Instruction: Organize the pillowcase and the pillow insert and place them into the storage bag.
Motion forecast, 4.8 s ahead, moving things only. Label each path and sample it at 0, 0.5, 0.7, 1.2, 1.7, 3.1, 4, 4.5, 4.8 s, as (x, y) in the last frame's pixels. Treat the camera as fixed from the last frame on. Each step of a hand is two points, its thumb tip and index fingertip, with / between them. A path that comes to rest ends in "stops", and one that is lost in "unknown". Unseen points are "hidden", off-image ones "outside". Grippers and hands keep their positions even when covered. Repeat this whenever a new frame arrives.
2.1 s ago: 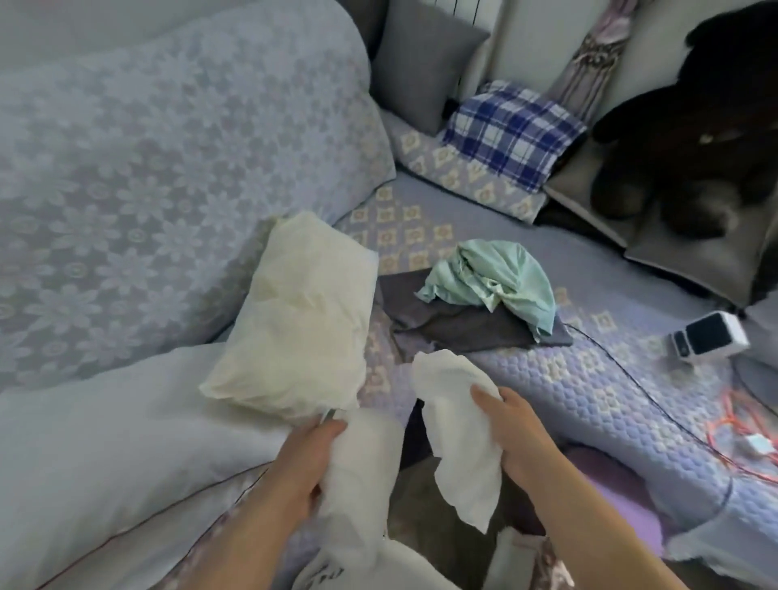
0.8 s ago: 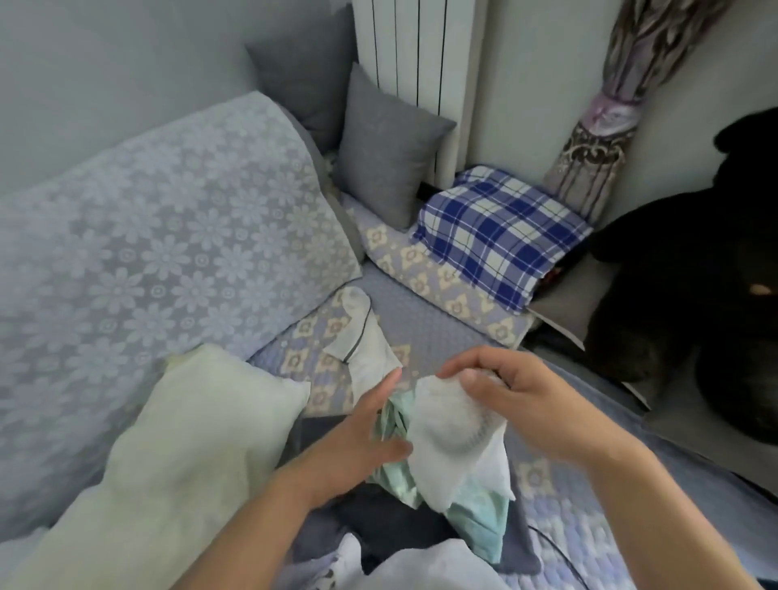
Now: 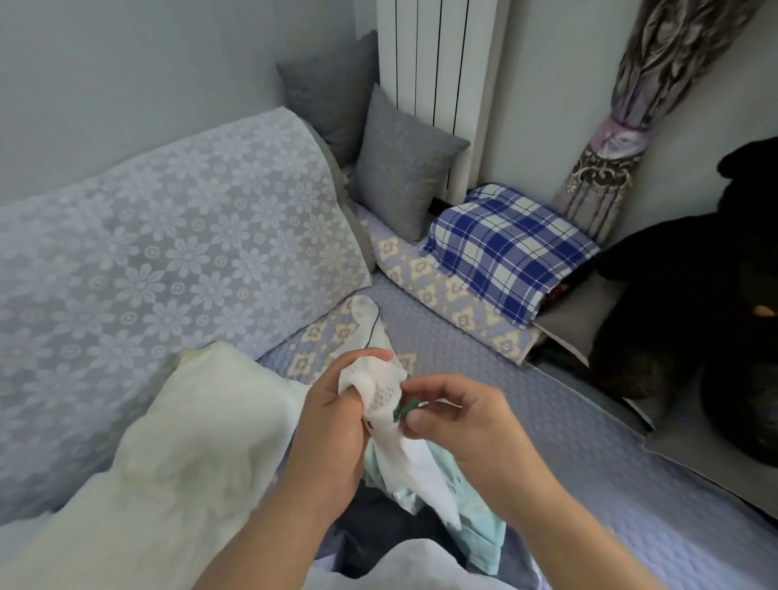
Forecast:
white mesh laundry bag with green zipper and label: (393, 432) (390, 456) (384, 504) (347, 454) (367, 433) (302, 462) (385, 435) stops
mint green pillowcase: (462, 511) (462, 511) (462, 511) (462, 511) (462, 511) (438, 426) (582, 207) (489, 197) (466, 195)
left hand: (373, 386)/(392, 360) (394, 407)/(396, 407) (389, 417)/(377, 442) (261, 376)/(268, 379) (208, 396)/(217, 385) (249, 404)/(250, 408) (414, 141)/(428, 102) outside (236, 23)/(255, 35)
right hand: (410, 420)/(404, 393) (405, 419)/(407, 435) (396, 419)/(392, 450) (489, 407)/(489, 437) (525, 429)/(518, 446) (483, 480)/(473, 489) outside outside outside

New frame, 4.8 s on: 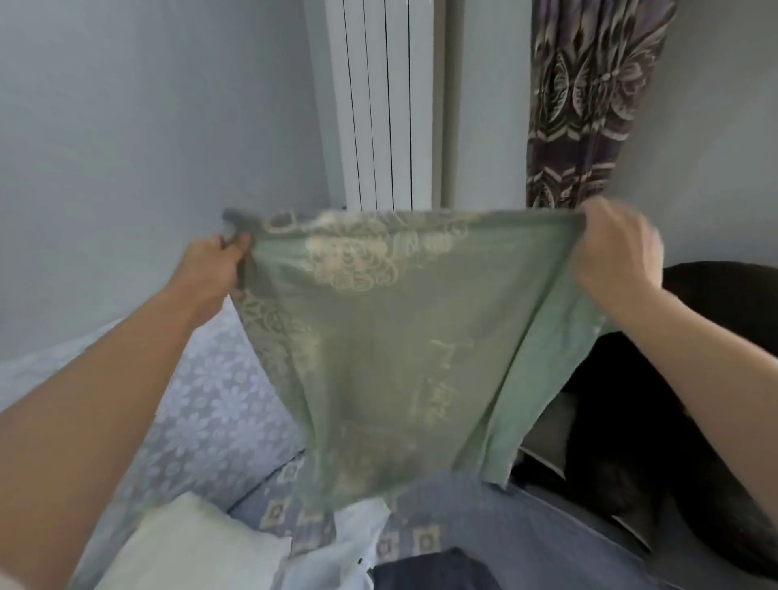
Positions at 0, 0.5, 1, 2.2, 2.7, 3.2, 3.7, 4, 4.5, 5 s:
mint green pillowcase: (407, 347) (452, 389) (352, 388) outside outside (381, 547) (395, 580) (389, 550) (375, 468) (402, 364)
left hand: (247, 242)/(259, 248) (278, 274)/(275, 291) (198, 274)/(207, 281) outside outside (305, 513)/(307, 514) (323, 533)/(319, 544) (306, 518)/(306, 523) (248, 483)/(253, 468) (242, 389)/(250, 386)
right hand: (602, 234)/(589, 223) (560, 255)/(563, 262) (597, 269)/(637, 334) outside outside (480, 525)/(483, 532) (481, 556)/(489, 558) (494, 532)/(498, 536) (543, 488)/(529, 482) (586, 398)/(573, 387)

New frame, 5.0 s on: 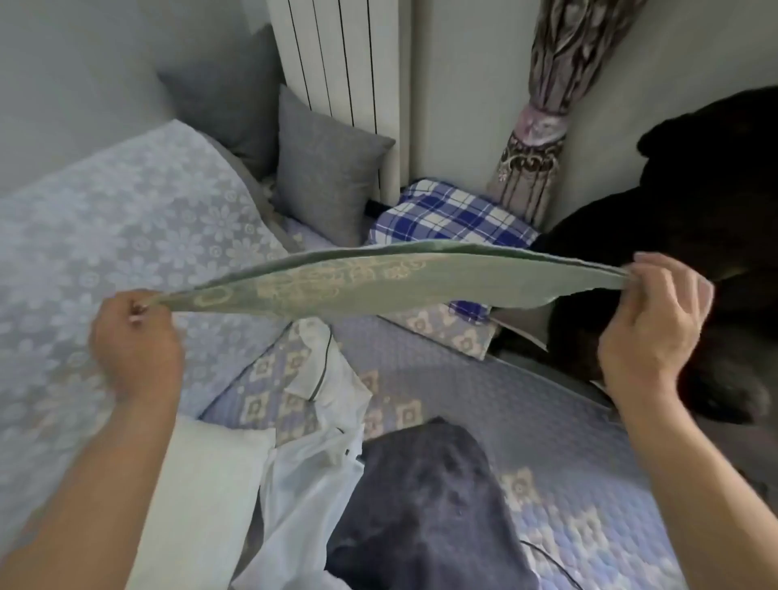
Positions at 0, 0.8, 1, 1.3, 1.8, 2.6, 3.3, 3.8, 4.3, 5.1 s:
mint green pillowcase: (395, 280) (373, 364) (382, 345) (387, 351) (395, 419) (446, 427) (352, 478) (345, 467) (413, 384) (413, 428)
left hand: (153, 318)/(167, 311) (198, 370)/(205, 366) (184, 329)/(196, 324) (142, 337)/(164, 339) (211, 350)/(205, 313) (392, 410)/(398, 411) (306, 408)/(309, 407) (261, 391)/(267, 387) (301, 320)/(304, 330) (315, 386)/(318, 393)
right hand: (635, 293)/(618, 279) (580, 341)/(564, 324) (596, 297)/(589, 287) (577, 275)/(568, 285) (542, 321)/(526, 320) (380, 454)/(362, 428) (416, 458)/(390, 430) (415, 448)/(421, 435) (488, 309)/(461, 287) (493, 362)/(501, 378)

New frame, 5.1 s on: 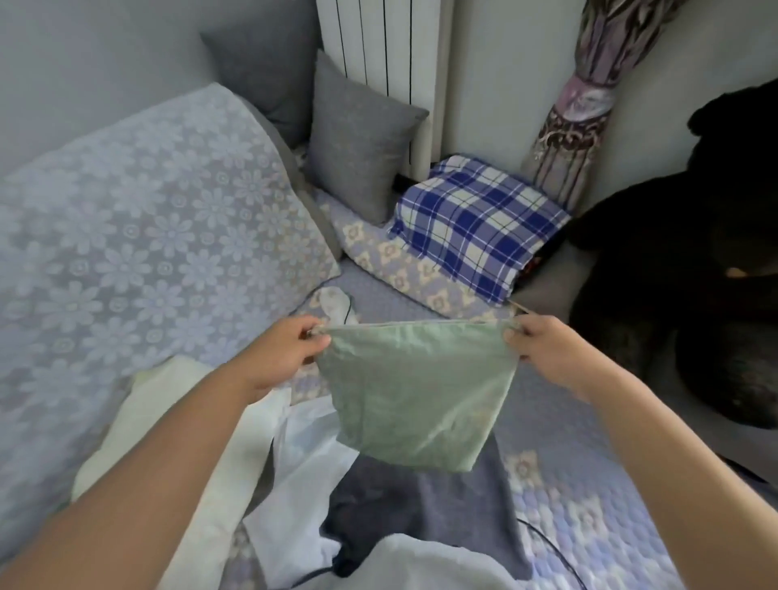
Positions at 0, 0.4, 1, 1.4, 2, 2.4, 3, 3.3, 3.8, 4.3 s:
white mesh laundry bag with green zipper and label: (298, 487) (298, 487) (298, 487) (298, 487) (279, 422) (276, 455) (286, 381) (227, 405) (248, 405) (266, 406)
mint green pillowcase: (417, 389) (423, 349) (424, 474) (414, 464) stops
left hand: (326, 339)/(328, 346) (345, 399)/(349, 396) (362, 469)/(363, 469) (350, 475)/(344, 469) (296, 490)/(289, 483) (291, 547)/(305, 522) (193, 432)/(168, 433) (130, 384)/(118, 392) (298, 498)/(293, 486) (306, 472)/(299, 466)
right hand: (502, 333)/(509, 350) (524, 399)/(510, 399) (493, 467)/(492, 472) (424, 458)/(422, 436) (362, 464)/(360, 460) (335, 440)/(336, 443) (384, 334)/(404, 322) (324, 356)/(316, 370) (374, 459)/(381, 446) (391, 478)/(395, 473)

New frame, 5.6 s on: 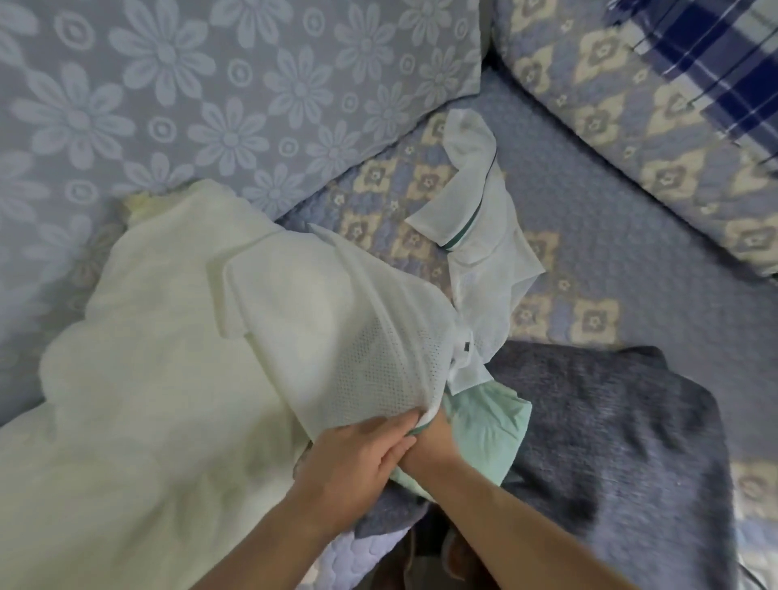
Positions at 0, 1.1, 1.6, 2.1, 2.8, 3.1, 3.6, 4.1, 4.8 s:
white mesh laundry bag with green zipper and label: (353, 335) (378, 327) (495, 482) (765, 232) (585, 438) (585, 438) (570, 428) (578, 439) (569, 434)
mint green pillowcase: (480, 428) (441, 451) (479, 453) (697, 293) (561, 396) stops
left hand: (412, 435)/(425, 406) (384, 454)/(392, 452) (377, 589)/(395, 579) unknown
right hand: (393, 414)/(388, 417) (517, 403)/(493, 415) outside unknown

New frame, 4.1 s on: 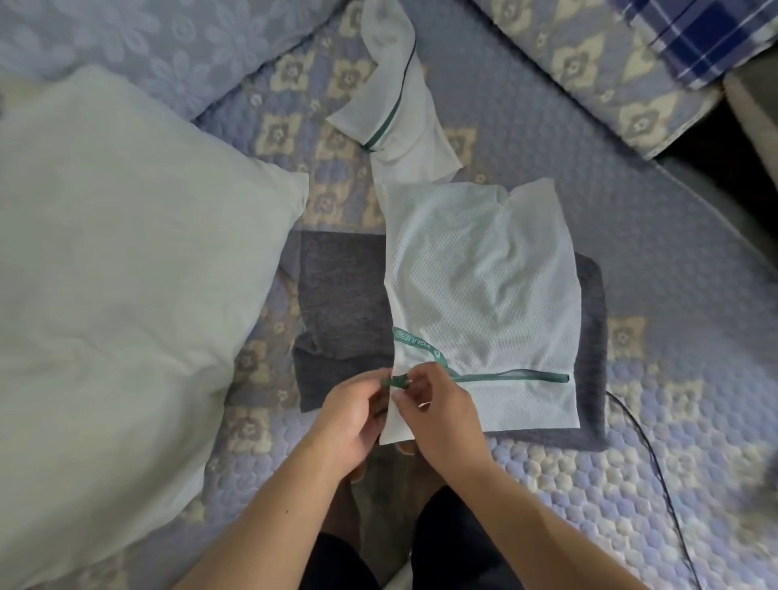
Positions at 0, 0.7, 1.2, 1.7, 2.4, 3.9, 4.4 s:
white mesh laundry bag with green zipper and label: (483, 304) (478, 305) (443, 317) (714, 157) (718, 216) stops
mint green pillowcase: (480, 277) (480, 277) (438, 284) hidden hidden hidden hidden
dark gray pillowcase: (353, 316) (353, 316) (353, 316) (353, 316) (467, 340) (510, 336) (533, 339)
left hand: (388, 376)/(407, 377) (387, 381)/(392, 379) (350, 385)/(355, 377) outside (398, 383)/(393, 382) unknown
right hand: (396, 390)/(407, 381) (433, 367)/(426, 383) (578, 387)/(570, 388) outside (629, 335)/(624, 332) unknown

